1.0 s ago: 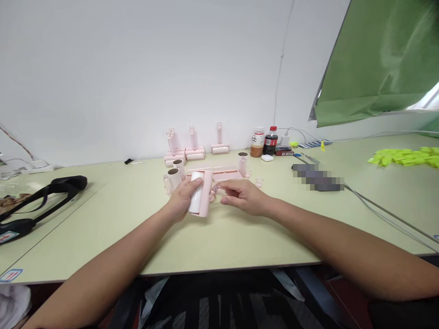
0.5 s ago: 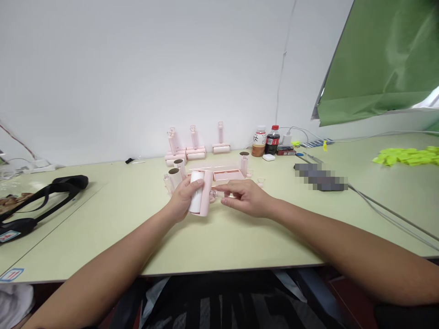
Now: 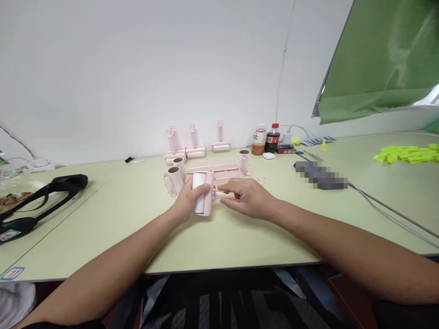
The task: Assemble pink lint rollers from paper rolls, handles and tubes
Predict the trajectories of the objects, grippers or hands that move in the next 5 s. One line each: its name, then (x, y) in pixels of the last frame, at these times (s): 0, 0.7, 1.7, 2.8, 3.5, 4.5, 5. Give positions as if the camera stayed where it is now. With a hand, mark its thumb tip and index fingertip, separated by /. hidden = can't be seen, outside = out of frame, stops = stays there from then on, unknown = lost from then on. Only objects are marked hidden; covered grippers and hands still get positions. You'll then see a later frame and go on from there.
pink lint roller head with white roll: (203, 193) (198, 188) (188, 182) (196, 187) (195, 187) (201, 167) (225, 142)
clear handle tube: (219, 193) (228, 186) (218, 175) (224, 187) (223, 187) (230, 172) (254, 151)
pink heart-shaped handle cap: (261, 180) hidden (247, 184) (252, 187) (251, 187) (262, 177) (286, 162)
left hand: (211, 184)/(209, 182) (205, 179)/(204, 177) (194, 173)/(190, 174) (203, 177)/(199, 175) (203, 178)/(199, 175) (187, 166)/(201, 167) (228, 184)/(228, 176)
right hand: (221, 200)/(214, 193) (258, 151)/(234, 162) (248, 197)/(254, 195) (250, 157)/(233, 179) (240, 168)/(237, 182) (255, 154)/(262, 172) (287, 130)/(285, 156)

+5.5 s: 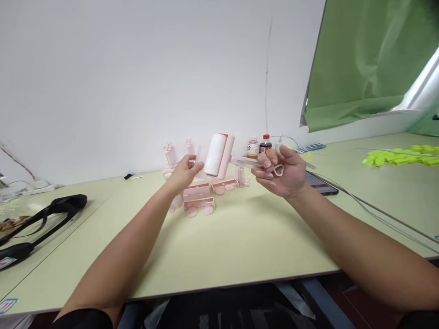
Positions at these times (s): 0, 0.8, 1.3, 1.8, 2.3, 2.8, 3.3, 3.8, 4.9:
pink lint roller head with white roll: (219, 155) (212, 173) (211, 174) (216, 164) (209, 147) (218, 163) stops
clear handle tube: (246, 162) (234, 176) (232, 177) (235, 174) (203, 131) (214, 147) (215, 146) (216, 150) (216, 150)
pink heart-shaped handle cap: (278, 170) (262, 179) (257, 181) (252, 182) (201, 118) (213, 139) stops
translucent pink roller cover: (200, 159) (202, 169) (207, 172) (211, 164) (209, 151) (218, 167) stops
white paper roll: (177, 201) (177, 201) (177, 201) (177, 201) (177, 201) (177, 201) (177, 201) (177, 201) (167, 184)
left hand: (205, 164)/(200, 159) (204, 172)/(204, 165) (207, 172)/(204, 171) (232, 186)/(235, 169) (204, 140)/(204, 133) (215, 154)/(214, 148) (217, 157)/(213, 149) (211, 161)/(213, 160) (170, 179)/(166, 180)
right hand: (276, 144)/(277, 165) (258, 161)/(260, 175) (250, 165)/(254, 176) (252, 168)/(254, 182) (262, 162)/(257, 153) (246, 201)/(245, 203) (240, 218)/(238, 216) (239, 223)/(239, 225) (226, 224)/(223, 226)

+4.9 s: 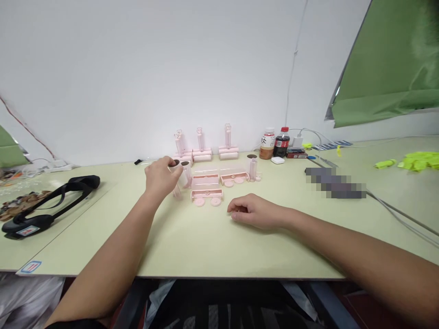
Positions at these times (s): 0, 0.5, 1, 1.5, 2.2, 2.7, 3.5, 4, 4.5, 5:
white paper roll: (176, 172) (244, 196) (243, 189) (242, 191) (235, 200) (237, 202) (237, 204) (239, 199) (244, 200) (244, 201)
pink round end cap: (215, 201) (216, 203) (217, 204) (218, 206) (221, 191) (228, 195) (228, 198) (231, 189) (239, 192) (240, 192)
left hand: (180, 166)/(175, 168) (226, 184)/(226, 194) (222, 217)/(219, 221) (223, 211)/(218, 207) (223, 191)/(210, 197) (230, 202)/(220, 205) (231, 207)/(230, 199) (228, 204)/(219, 173) (228, 206)/(230, 190) (203, 212)/(201, 217)
right hand: (234, 217)/(231, 218) (233, 209)/(232, 180) (233, 196)/(235, 191) (232, 199)/(235, 194) (230, 213)/(229, 204) (228, 215)/(229, 207) (230, 215)/(228, 208) (229, 206)/(231, 201) (231, 204)/(231, 192) (231, 205)/(231, 192)

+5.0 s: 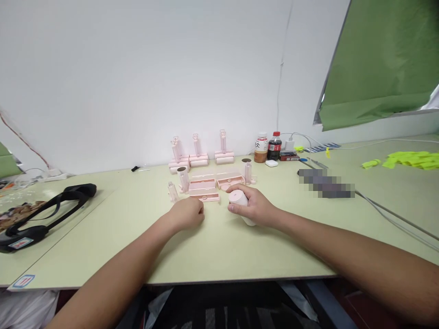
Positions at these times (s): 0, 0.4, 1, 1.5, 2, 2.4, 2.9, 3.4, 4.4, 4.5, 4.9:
white paper roll: (241, 204) (242, 201) (234, 192) (226, 204) (228, 204) (229, 206) (232, 208) (235, 209) (236, 199) (234, 198) (226, 204)
pink round end cap: (236, 196) (238, 193) (253, 190) (239, 215) (240, 213) hidden hidden hidden hidden hidden hidden
pink round end cap: hidden (217, 201) (210, 194) (212, 192) (212, 192) (216, 194) (222, 190) (226, 198) (237, 180) (238, 179) (232, 185)
left hand: (201, 216)/(199, 221) (219, 205)/(215, 210) (216, 196)/(207, 196) (219, 195)/(205, 198) (216, 193)/(204, 197) (222, 200)/(209, 201) (222, 206)/(213, 185) (231, 219)/(232, 196) (212, 200)/(208, 199) (213, 189)/(210, 195) (214, 185)/(214, 197)
right hand: (228, 208)/(227, 196) (229, 203)/(229, 192) (237, 189)/(244, 185) (232, 216)/(224, 194) (234, 213)/(219, 196) (231, 218)/(219, 201) (230, 214)/(221, 198) (228, 214)/(222, 198) (233, 194)/(235, 179) (233, 190)/(236, 181) (227, 195)/(231, 190)

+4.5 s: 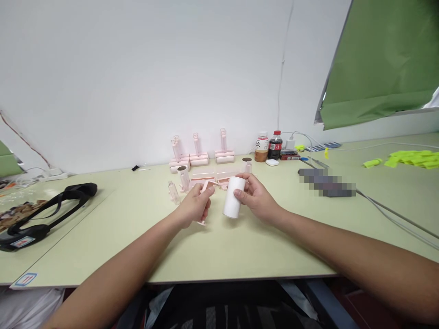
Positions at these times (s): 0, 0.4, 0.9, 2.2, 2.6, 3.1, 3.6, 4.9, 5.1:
white paper roll: (234, 197) (226, 203) (230, 208) (233, 214) (234, 217) (231, 217) (230, 209) (240, 185) (240, 184)
pink roller frame: (205, 199) (210, 202) (217, 202) (222, 212) (222, 209) (219, 209) (222, 214) (231, 186) (231, 187)
left hand: (213, 188)/(210, 194) (214, 184)/(214, 196) (221, 206)/(219, 191) (227, 217)/(235, 201) (230, 214)/(235, 198) (230, 213)/(233, 199) (239, 225)/(233, 205) (181, 193)/(173, 194) (183, 191)/(174, 194)
right hand: (233, 190)/(236, 181) (227, 194)/(231, 189) (238, 187)/(221, 193) (226, 200)/(225, 211) (226, 198)/(228, 213) (226, 200)/(225, 212) (223, 211)/(217, 209) (231, 190)/(231, 186) (231, 189)/(231, 185)

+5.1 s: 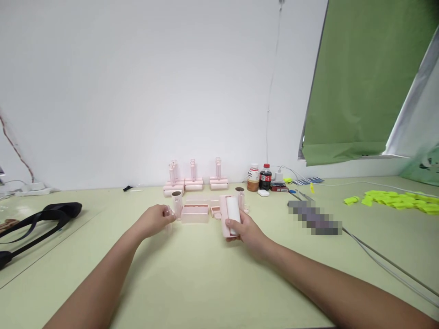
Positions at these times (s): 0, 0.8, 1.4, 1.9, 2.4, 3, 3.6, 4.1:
white paper roll: (233, 214) (231, 222) (232, 225) (233, 226) (231, 235) (240, 236) (269, 276) (275, 279)
pink roller frame: (224, 217) (222, 227) (223, 230) (223, 230) (222, 236) (228, 230) (260, 275) (268, 278)
clear handle tube: (169, 216) (208, 227) (209, 233) (210, 232) (210, 240) (209, 216) (228, 234) (228, 245)
pink heart-shaped handle cap: (168, 230) (168, 230) (168, 230) (168, 230) (168, 230) (185, 227) (199, 225) (216, 243)
left hand: (176, 218)/(166, 221) (211, 232)/(211, 234) (214, 240)/(216, 231) (214, 237)/(217, 231) (216, 243)/(217, 237) (185, 201)/(182, 205) (206, 227)/(205, 231) (219, 242)/(218, 250)
right hand: (224, 220)/(225, 214) (225, 231)/(222, 217) (225, 233)/(222, 218) (224, 234)/(223, 217) (220, 241)/(221, 228) (251, 201)/(220, 218) (230, 245)/(225, 240) (228, 254)/(232, 252)

